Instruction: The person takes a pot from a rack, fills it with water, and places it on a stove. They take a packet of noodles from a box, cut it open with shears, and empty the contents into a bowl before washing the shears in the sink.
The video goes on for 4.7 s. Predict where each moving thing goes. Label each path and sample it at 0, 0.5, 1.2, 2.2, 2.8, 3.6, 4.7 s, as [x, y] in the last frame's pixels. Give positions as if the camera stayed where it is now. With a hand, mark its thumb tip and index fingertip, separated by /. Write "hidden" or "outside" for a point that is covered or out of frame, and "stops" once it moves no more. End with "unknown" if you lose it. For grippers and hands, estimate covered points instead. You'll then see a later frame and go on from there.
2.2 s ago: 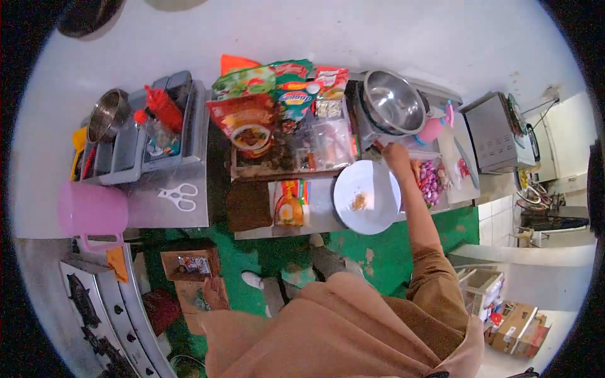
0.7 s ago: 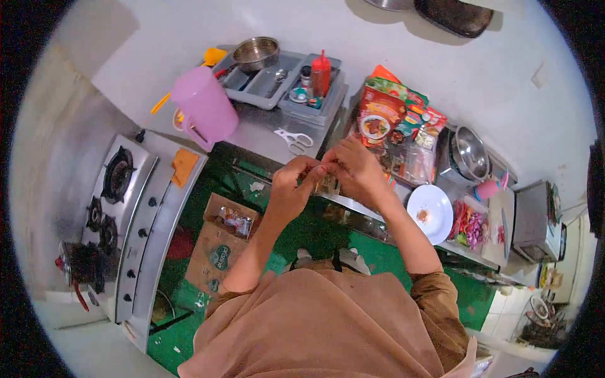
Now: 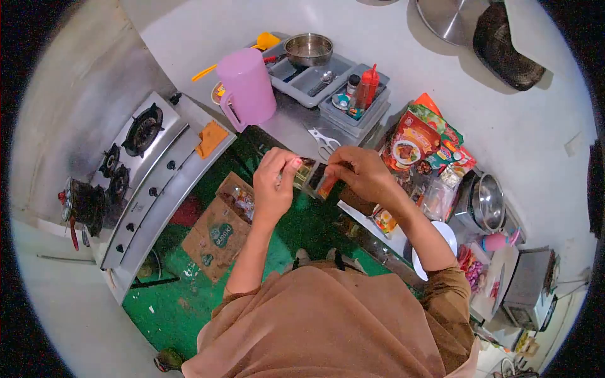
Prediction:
small clear seasoning sachet: [314, 179] [307, 179] [238, 172] [179, 154] [177, 160] [180, 167] [180, 175]
white kitchen shears: [323, 141] [323, 141] [319, 141] [220, 167] [206, 165] [202, 170] [206, 177]
left hand: [298, 159]/[295, 162] [292, 183]/[301, 172] [240, 175]/[231, 166] [182, 158]/[177, 150] [182, 163]/[178, 153] [184, 169]/[181, 161] [183, 177]/[184, 170]
right hand: [332, 169]/[335, 166] [315, 176]/[323, 177] [323, 153]/[330, 145] [221, 190]/[234, 173] [214, 179]/[220, 167] [206, 186]/[216, 172] [211, 189]/[220, 179]

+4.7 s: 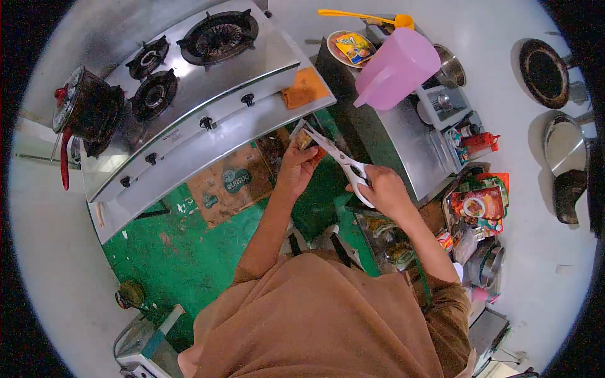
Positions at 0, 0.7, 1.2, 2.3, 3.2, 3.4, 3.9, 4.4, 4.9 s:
small clear seasoning sachet: [304, 139] [301, 144] [290, 154] [283, 163] [287, 156] [301, 159] [397, 160] [461, 213] [458, 284]
white kitchen shears: [346, 163] [335, 163] [316, 161] [299, 164] [326, 157] [358, 154] [418, 158] [422, 166] [422, 166]
left hand: [315, 148]/[311, 134] [309, 153]/[305, 136] [297, 158]/[294, 148] [289, 165]/[287, 159] [291, 164]/[289, 152] [304, 168]/[302, 152] [396, 170]/[393, 151] [462, 217]/[465, 204] [459, 283]/[461, 281]
right hand: [355, 186]/[369, 177] [346, 183]/[357, 173] [327, 176]/[335, 166] [304, 170]/[311, 166] [336, 169]/[341, 160] [369, 169]/[376, 159] [423, 170]/[430, 165] [433, 229]/[437, 225] [442, 311]/[442, 309]

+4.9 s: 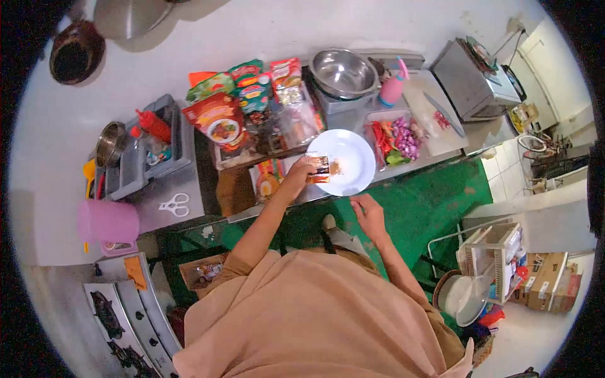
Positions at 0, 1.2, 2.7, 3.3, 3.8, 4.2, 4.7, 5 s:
small clear seasoning sachet: [318, 169] [341, 160] [345, 159] [344, 160] [344, 159] [344, 160] stops
left hand: [314, 172]/[318, 161] [336, 156]/[335, 154] [341, 154]/[343, 152] [344, 154]/[342, 152] [338, 154]/[336, 151] [340, 157]/[337, 153] [339, 164]/[333, 159] [336, 164]/[332, 160]
right hand: [354, 203]/[353, 199] [343, 156]/[344, 152] [344, 156]/[347, 154] [348, 155]/[350, 155] [346, 151]/[346, 149] stops

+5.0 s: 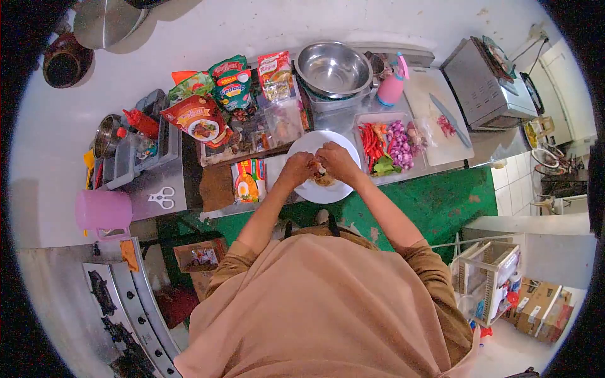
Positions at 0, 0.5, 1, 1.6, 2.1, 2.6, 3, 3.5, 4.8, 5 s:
small clear seasoning sachet: [319, 168] [326, 158] [334, 157] [205, 245] [203, 266] hidden hidden hidden hidden hidden
left hand: [315, 169]/[312, 164] [304, 160]/[305, 151] [289, 167]/[290, 160] [201, 275]/[199, 270] [194, 330]/[193, 328] [172, 317]/[171, 315] [135, 268]/[129, 267] [139, 269]/[131, 268] [148, 264]/[139, 262] [165, 260]/[160, 256]
right hand: [322, 160]/[321, 159] [338, 153]/[338, 152] [342, 165]/[343, 162] [209, 239]/[209, 237] [202, 254]/[201, 256] [218, 272]/[218, 268] [142, 265]/[140, 262] [132, 258]/[130, 255] [151, 210]/[148, 199] [165, 212]/[161, 200]

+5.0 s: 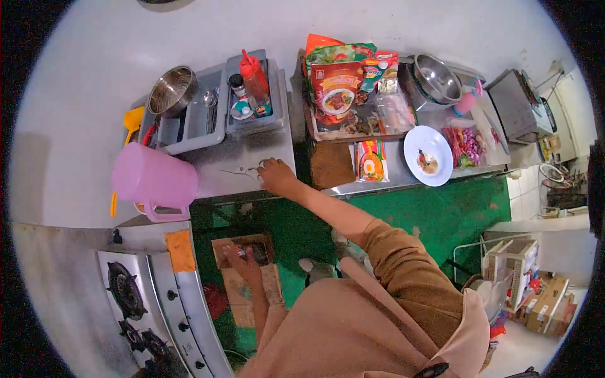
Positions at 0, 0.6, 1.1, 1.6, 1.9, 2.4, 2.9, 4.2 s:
white kitchen shears: [253, 172] [251, 169] [335, 177] [325, 178] [248, 164] [240, 167] [249, 217] [267, 245]
left hand: [244, 248]/[231, 244] [279, 228]/[268, 224] [287, 198]/[284, 190] [301, 192]/[306, 182] [255, 210]/[257, 202] [242, 211]/[245, 208] [256, 225]/[259, 222] [270, 246]/[277, 243]
right hand: [265, 186]/[261, 171] [263, 174]/[260, 163] [335, 194]/[345, 183] [324, 197]/[333, 187] [261, 166]/[257, 157] [250, 175]/[250, 164] [309, 174]/[312, 162] [292, 230]/[291, 227]

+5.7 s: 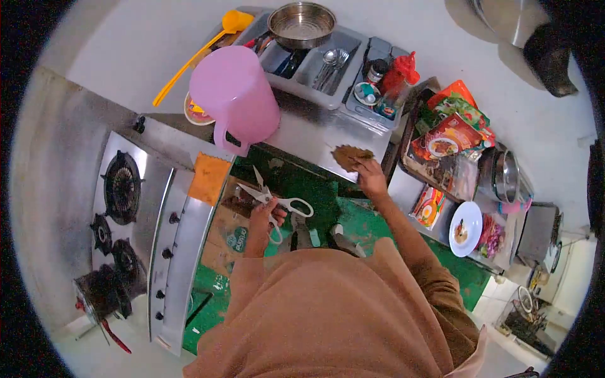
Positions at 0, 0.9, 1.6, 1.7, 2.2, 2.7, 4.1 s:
white kitchen shears: [270, 199] [274, 193] [279, 194] [281, 194] [309, 191] [323, 206] [338, 213]
brown cloth: [352, 157] [349, 159] [335, 161] [361, 157] [359, 173] stops
left hand: [275, 200]/[278, 205] [277, 192]/[279, 198] [283, 193]/[284, 200] [285, 192]/[286, 200] [315, 193]/[309, 203] [328, 210]/[319, 219] [344, 216]/[333, 224]
right hand: [360, 172]/[354, 166] [357, 180]/[345, 167] [346, 180]/[335, 170] [365, 179]/[357, 167] [363, 186]/[362, 176] [362, 191]/[356, 171] [362, 199]/[355, 183]

